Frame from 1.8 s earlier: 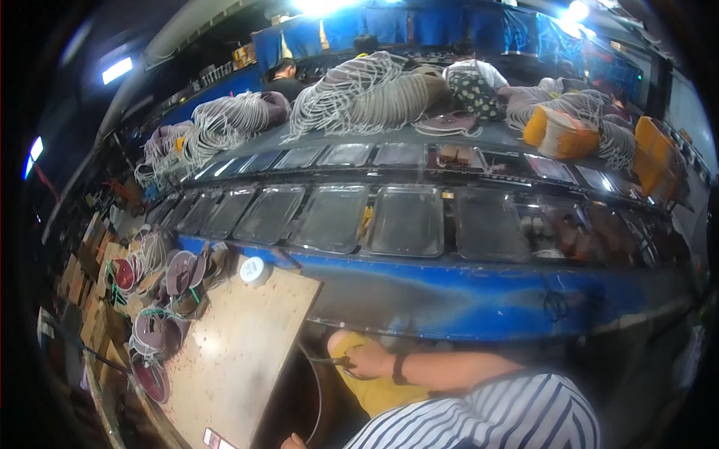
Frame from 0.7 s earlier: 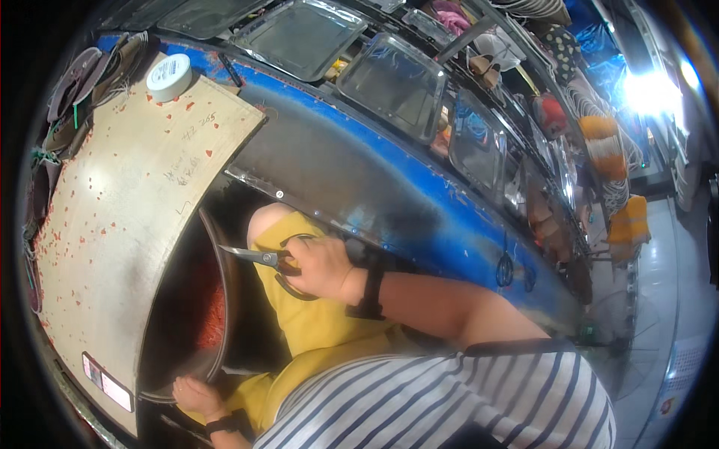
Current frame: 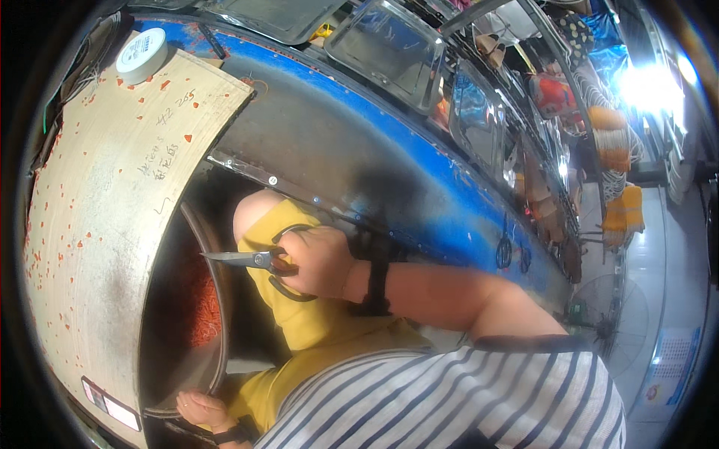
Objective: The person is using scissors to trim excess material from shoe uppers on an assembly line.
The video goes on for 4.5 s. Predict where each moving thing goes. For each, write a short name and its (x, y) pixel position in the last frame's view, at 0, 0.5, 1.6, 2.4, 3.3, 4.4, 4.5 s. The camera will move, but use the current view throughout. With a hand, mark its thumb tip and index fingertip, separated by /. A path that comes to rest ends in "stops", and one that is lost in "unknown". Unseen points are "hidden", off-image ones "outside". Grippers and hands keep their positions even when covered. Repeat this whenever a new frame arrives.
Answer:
black-handled scissors: (262, 260) (265, 256) (373, 210) (530, 159) (242, 404) (221, 387) (221, 386)
pair of brown orange-soled shoes: (544, 202) (544, 202) (544, 202) (528, 168) (177, 365) (211, 399) (212, 401)
left hand: (192, 391)/(199, 396) (190, 391)/(195, 397) (178, 365)/(182, 370) (185, 368)/(187, 374) (199, 383)/(188, 378) (208, 405)/(203, 393) (210, 407)/(205, 394)
right hand: (279, 265)/(288, 252) (281, 263)/(291, 251) (383, 219)/(380, 206) (524, 167)/(529, 163) (250, 383)/(243, 383) (246, 411)/(237, 372) (245, 409)/(237, 369)

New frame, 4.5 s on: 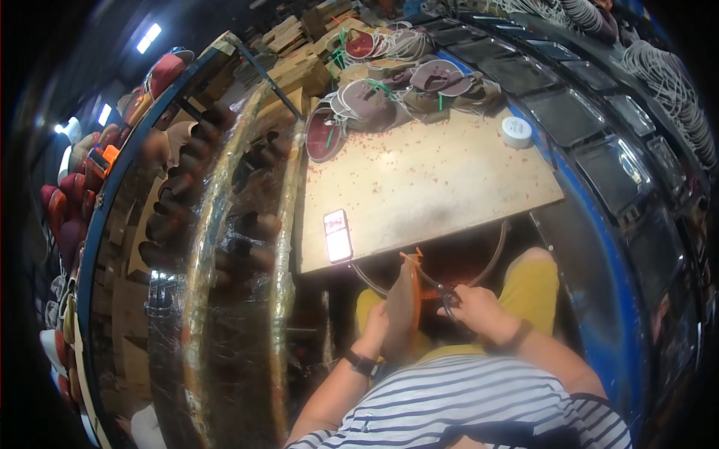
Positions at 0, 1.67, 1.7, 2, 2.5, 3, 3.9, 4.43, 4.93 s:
black-handled scissors: (444, 293) (453, 317) (454, 318) (454, 316) (522, 279) (520, 279) (517, 279) (599, 298) (675, 374)
pair of brown orange-soled shoes: (404, 305) (394, 286) (393, 286) (394, 280) (414, 269) (264, 169) hidden hidden hidden
left hand: (397, 307)/(405, 300) (386, 282)/(397, 279) (386, 282)/(396, 279) (389, 277)/(400, 275) (447, 314)/(432, 310) (284, 194)/(274, 196) (415, 284)/(407, 288) (403, 280)/(396, 287) (388, 275)/(379, 274)
right hand: (439, 313)/(457, 299) (453, 338)/(468, 324) (454, 336)/(470, 323) (454, 337)/(470, 323) (513, 295)/(530, 290) (516, 291)/(531, 284) (513, 293)/(525, 288) (605, 311)/(609, 304) (673, 378)/(674, 376)

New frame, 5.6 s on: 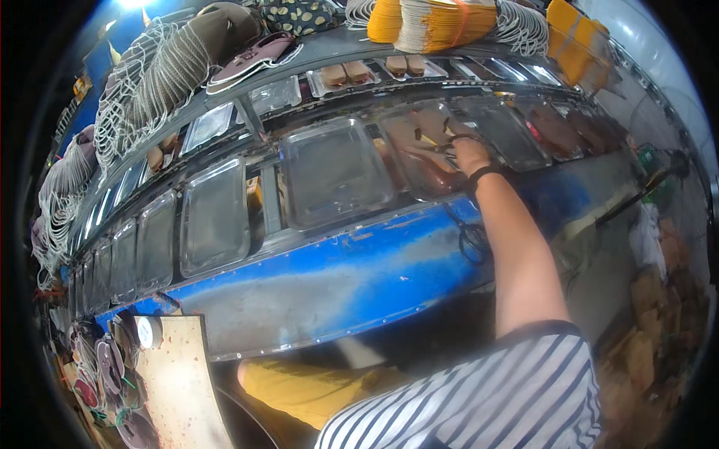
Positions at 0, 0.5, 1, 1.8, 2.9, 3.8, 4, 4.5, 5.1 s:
black-handled scissors: (449, 150) (444, 178) (321, 234) outside outside outside outside outside (270, 384)
pair of brown orange-soled shoes: (433, 144) (426, 160) (287, 220) outside outside outside outside outside outside
right hand: (457, 151)/(455, 148) (450, 183)/(455, 176) (325, 240)/(333, 220) outside outside outside/(295, 443) outside/(299, 445) outside (282, 392)/(279, 375)

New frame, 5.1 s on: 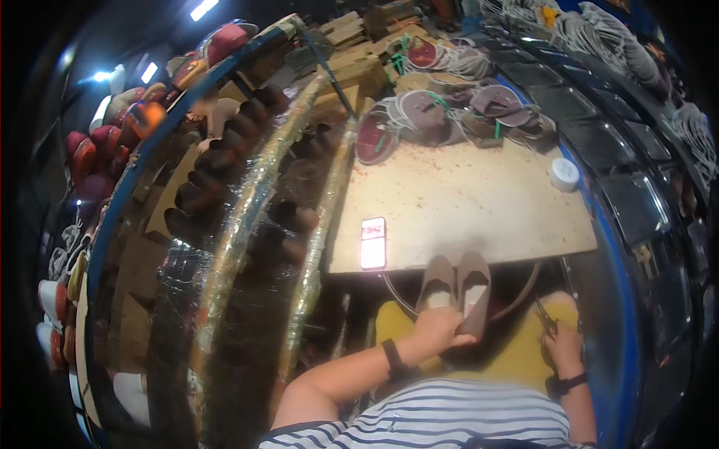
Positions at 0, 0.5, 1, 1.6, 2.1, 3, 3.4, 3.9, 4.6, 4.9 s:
black-handled scissors: (547, 322) (544, 322) (542, 318) (556, 322) (620, 391) stops
pair of brown orange-soled shoes: (456, 293) (305, 158) hidden hidden hidden hidden hidden hidden hidden hidden
left hand: (473, 339)/(454, 326) (310, 174)/(296, 172) (435, 298)/(431, 299) (437, 304)/(429, 309) (437, 301)/(425, 311) (448, 308)/(437, 314) (448, 308)/(438, 314) (445, 314)/(437, 314) stops
right hand: (540, 335)/(556, 333) (538, 332)/(553, 329) (535, 333)/(551, 332) (549, 338)/(556, 330) (614, 394)/(616, 396) (615, 397)/(617, 400) stops

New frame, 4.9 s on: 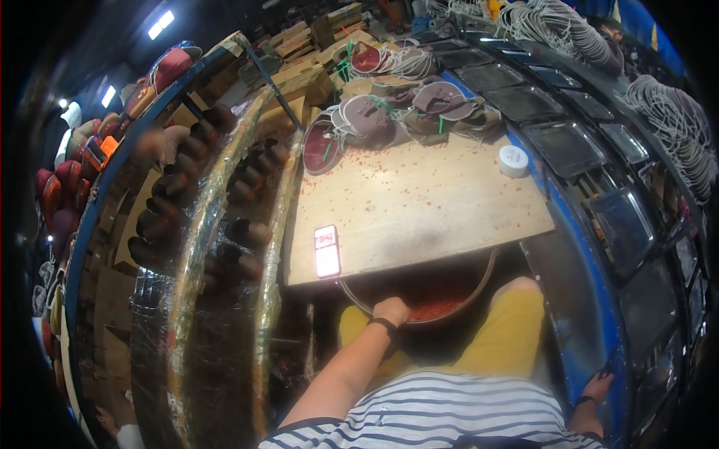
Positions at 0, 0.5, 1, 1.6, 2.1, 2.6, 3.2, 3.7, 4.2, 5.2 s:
black-handled scissors: (606, 368) (604, 369) (604, 368) (601, 369) (645, 422) hidden (635, 426) (590, 313) (410, 337) (425, 311)
pair of brown orange-soled shoes: hidden hidden hidden hidden hidden hidden (655, 407) (607, 279) (418, 286) (385, 319)
left hand: (405, 310)/(399, 311) (410, 309)/(399, 310) (409, 310)/(397, 311) (399, 305)/(388, 308) (389, 301)/(380, 307) (375, 298)/(366, 301) (384, 304)/(376, 308) (406, 312)/(402, 315) (395, 312)/(395, 310) (373, 321)/(380, 316)
right hand: (604, 373)/(606, 375) (604, 373)/(606, 375) (602, 372)/(605, 374) (596, 370)/(606, 366) (642, 423)/(649, 422) unknown

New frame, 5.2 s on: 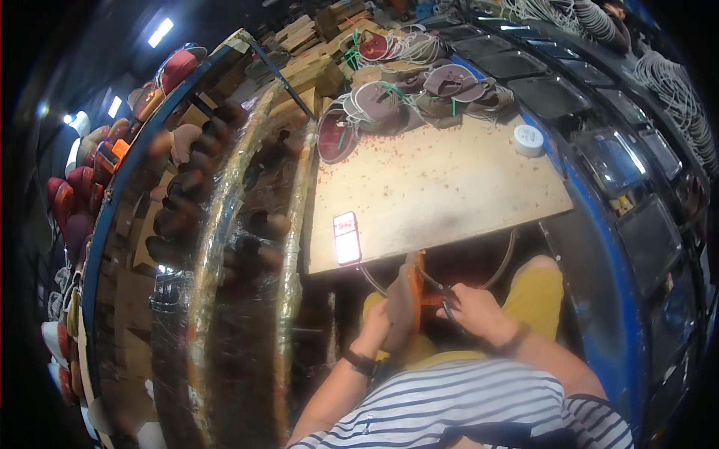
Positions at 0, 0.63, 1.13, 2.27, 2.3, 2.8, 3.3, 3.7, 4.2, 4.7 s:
black-handled scissors: (446, 294) (456, 298) (455, 318) (523, 291) (526, 290) stops
pair of brown orange-soled shoes: (407, 303) (412, 313) (389, 287) (418, 268) (419, 270) (270, 158) hidden hidden hidden hidden
left hand: (394, 306)/(401, 301) (397, 315)/(406, 312) (383, 286)/(393, 281) (442, 314)/(428, 310) (442, 315)/(427, 311) (284, 180)/(277, 180) (413, 277)/(410, 278) (430, 288)/(424, 293) (427, 289)/(423, 292) (270, 248)/(253, 238)
right hand: (438, 313)/(457, 299) (448, 314)/(469, 306) (457, 340)/(475, 324) (518, 309)/(532, 300) (521, 307)/(532, 297) (519, 300)/(535, 293) stops

